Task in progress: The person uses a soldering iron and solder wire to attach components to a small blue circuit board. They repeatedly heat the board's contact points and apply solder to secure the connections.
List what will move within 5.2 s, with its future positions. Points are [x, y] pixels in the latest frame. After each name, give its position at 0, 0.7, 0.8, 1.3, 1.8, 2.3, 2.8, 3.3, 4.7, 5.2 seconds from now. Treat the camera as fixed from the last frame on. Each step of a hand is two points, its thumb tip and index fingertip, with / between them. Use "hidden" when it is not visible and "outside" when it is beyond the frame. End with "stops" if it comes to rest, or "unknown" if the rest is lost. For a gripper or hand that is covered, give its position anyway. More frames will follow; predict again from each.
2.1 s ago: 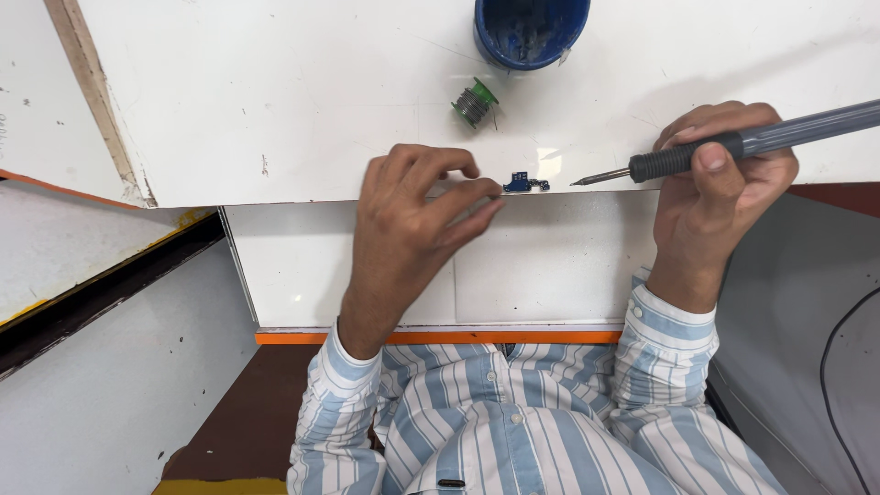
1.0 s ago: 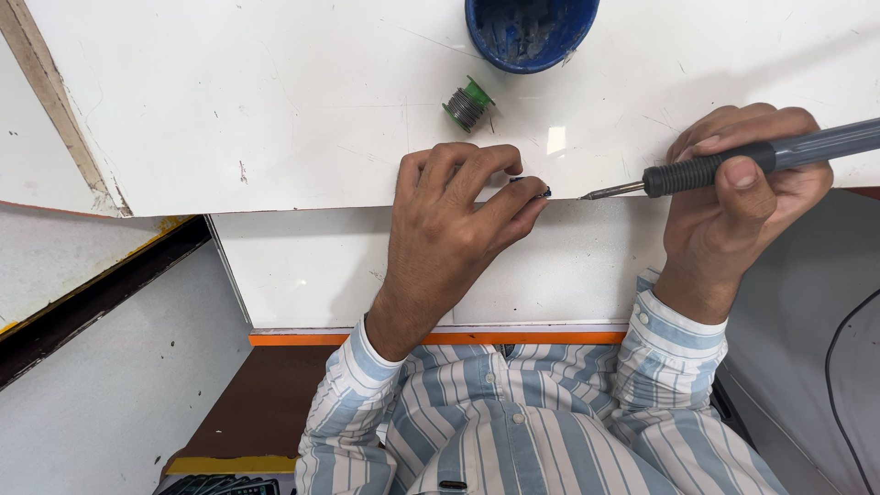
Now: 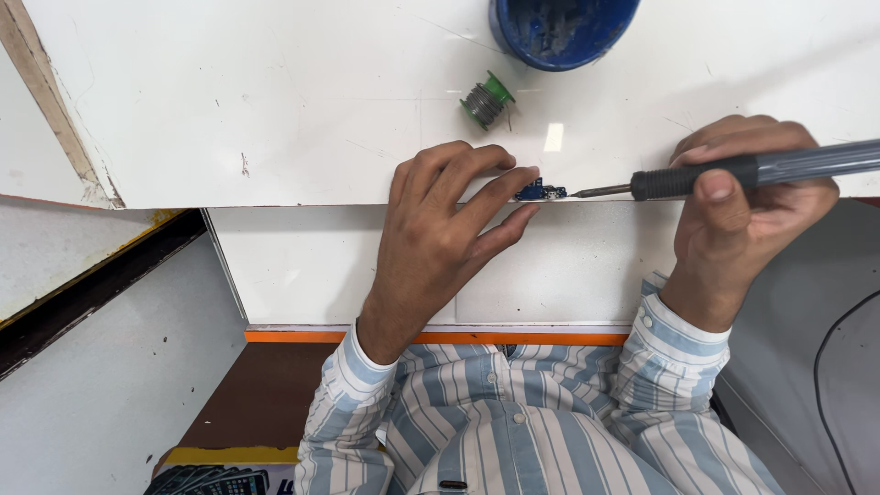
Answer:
grey soldering iron: [733, 169] [731, 187] [730, 188] [731, 192] [736, 194] [732, 194] [726, 195] [724, 194] [738, 193] [739, 190]
small blue circuit board: [539, 191] [556, 200] [557, 200] [552, 194] [555, 194] [551, 193] [550, 194] [550, 194] [556, 203] [559, 201]
left hand: [532, 220]/[525, 182] [553, 224]/[547, 195] [553, 225]/[548, 199] [553, 228]/[548, 209] [560, 229]/[557, 211] [556, 226]/[554, 207] [554, 227]/[553, 209] [555, 228]/[554, 208] [555, 227]/[548, 194] [554, 224]/[549, 195]
right hand: [708, 172]/[707, 160] [689, 180]/[703, 171] [688, 182]/[702, 173] [685, 186]/[699, 177] [692, 186]/[703, 180] [690, 186]/[704, 176] [682, 185]/[697, 178] [682, 186]/[698, 177] [696, 185]/[709, 176] [698, 184]/[711, 173]

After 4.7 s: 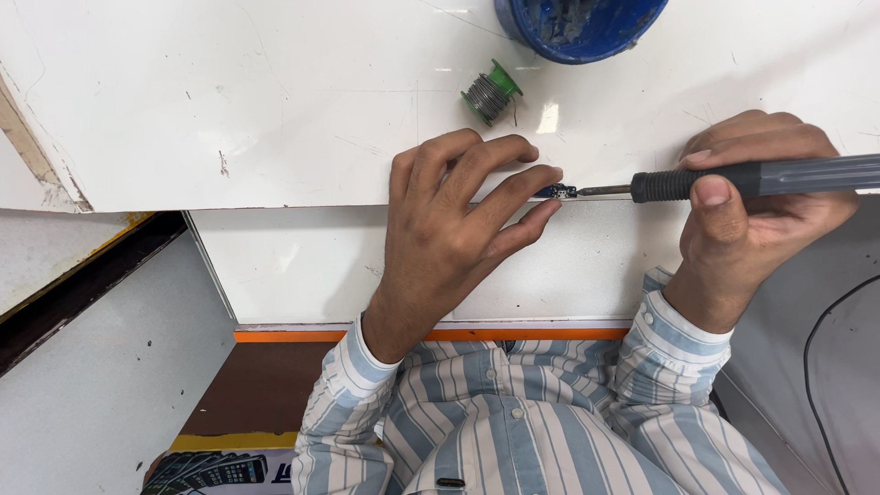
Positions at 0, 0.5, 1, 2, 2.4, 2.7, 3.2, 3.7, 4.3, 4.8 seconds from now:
grey soldering iron: [740, 179] [742, 176] [742, 180] [742, 181] [734, 173] [736, 174] [749, 194] [742, 176] [748, 176] [752, 177]
right hand: [699, 172]/[710, 161] [700, 170]/[712, 159] [697, 176]/[711, 164] [698, 175]/[712, 164] [692, 165]/[708, 156] [696, 168]/[708, 158] [708, 185]/[723, 173] [695, 173]/[713, 160] [699, 170]/[721, 157] [708, 171]/[727, 155]

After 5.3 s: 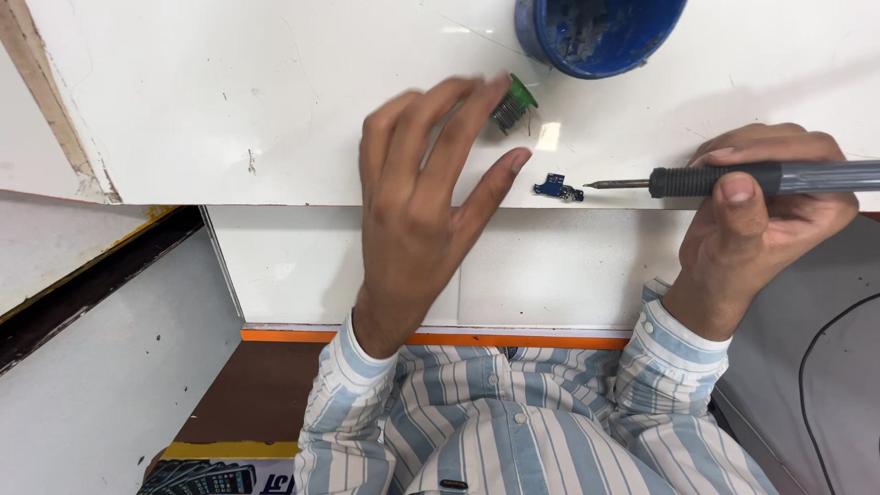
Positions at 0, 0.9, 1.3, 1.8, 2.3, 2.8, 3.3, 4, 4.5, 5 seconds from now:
grey soldering iron: [760, 177] [754, 188] [743, 194] stops
green spool of solder wire: [512, 104] [561, 172] stops
left hand: [517, 164]/[497, 106] [555, 203]/[558, 161] stops
right hand: [728, 175]/[729, 163] [721, 184]/[735, 165] [699, 188]/[716, 178] stops

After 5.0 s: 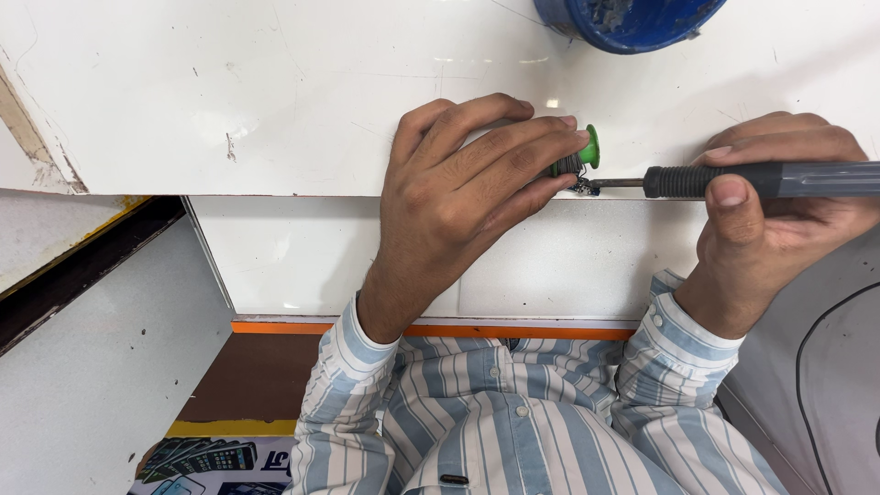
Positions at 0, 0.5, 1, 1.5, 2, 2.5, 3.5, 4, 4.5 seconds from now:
grey soldering iron: [759, 180] [763, 179] [761, 180] [764, 183] [772, 181] [779, 182] [766, 230] [744, 236] [742, 240]
green spool of solder wire: [575, 154] [575, 154] [577, 154] [578, 156] [581, 158] [564, 173] [593, 168] stops
left hand: [564, 185]/[573, 141] [563, 185]/[573, 142] [565, 185]/[577, 144] [568, 186]/[577, 149] [570, 187]/[578, 148] [564, 207]/[559, 164] [576, 205]/[595, 156] stops
right hand: [709, 175]/[729, 159] [717, 173]/[734, 159] [712, 175]/[732, 162] [716, 179]/[733, 163] [731, 178]/[744, 162] [746, 177]/[759, 160] [740, 221]/[745, 202] [710, 222]/[723, 207] [707, 224]/[725, 210]

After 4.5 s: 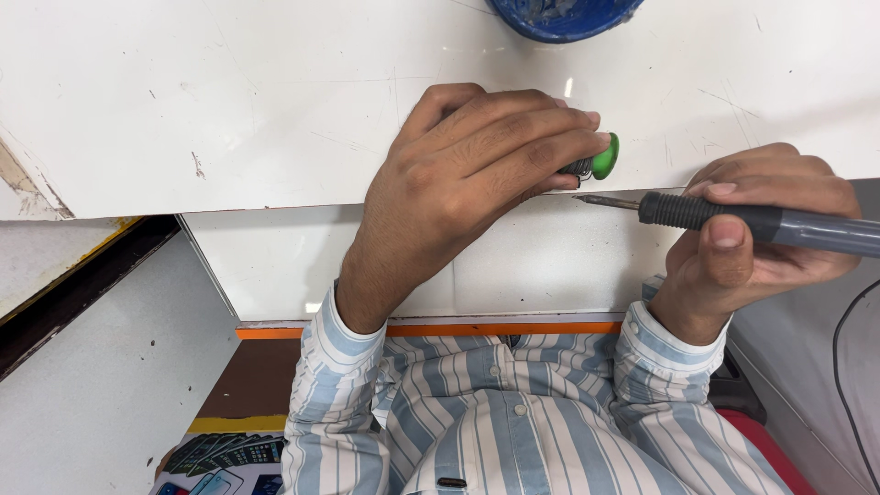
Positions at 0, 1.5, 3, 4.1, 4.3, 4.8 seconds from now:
left hand: [573, 193]/[595, 148] [574, 194]/[598, 147] [573, 191]/[598, 150] [565, 185]/[583, 150] stops

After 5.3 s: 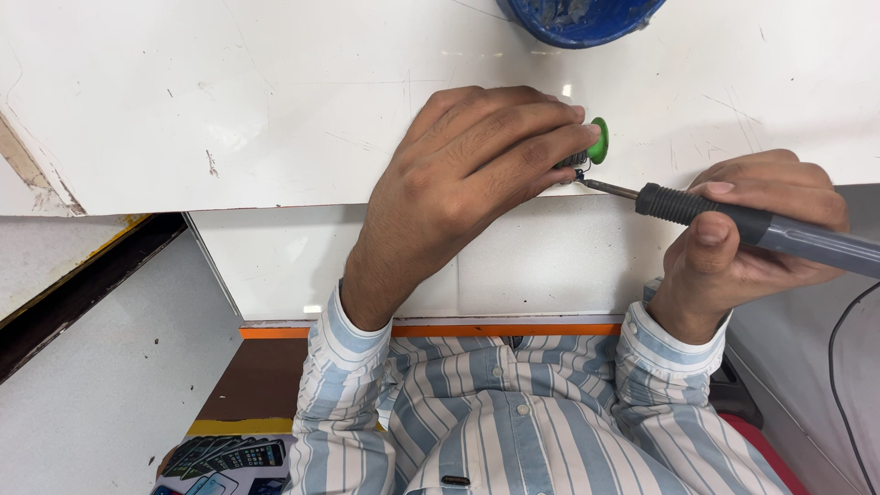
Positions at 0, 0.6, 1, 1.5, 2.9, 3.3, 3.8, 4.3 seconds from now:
grey soldering iron: [748, 226] [750, 227] [748, 226] [748, 225] [752, 227] [753, 229] [776, 210] [788, 213]
small blue circuit board: [576, 176] [576, 176] [576, 176] [576, 176] [576, 176] [555, 176] [557, 173] [565, 177]
green spool of solder wire: [582, 147] [581, 144] [580, 143] [577, 132] [525, 90] stops
left hand: [567, 178]/[583, 140] [566, 180]/[583, 136] [566, 179]/[583, 135] [568, 169]/[575, 125] [539, 206]/[528, 162] [545, 203]/[531, 172] [561, 206]/[537, 163] [574, 205]/[547, 169]
right hand: [705, 212]/[736, 191] [707, 214]/[736, 192] [706, 211]/[735, 192] [706, 210]/[733, 190] [711, 214]/[738, 194] [712, 214]/[741, 195] [736, 205]/[760, 186] [748, 204]/[774, 188]

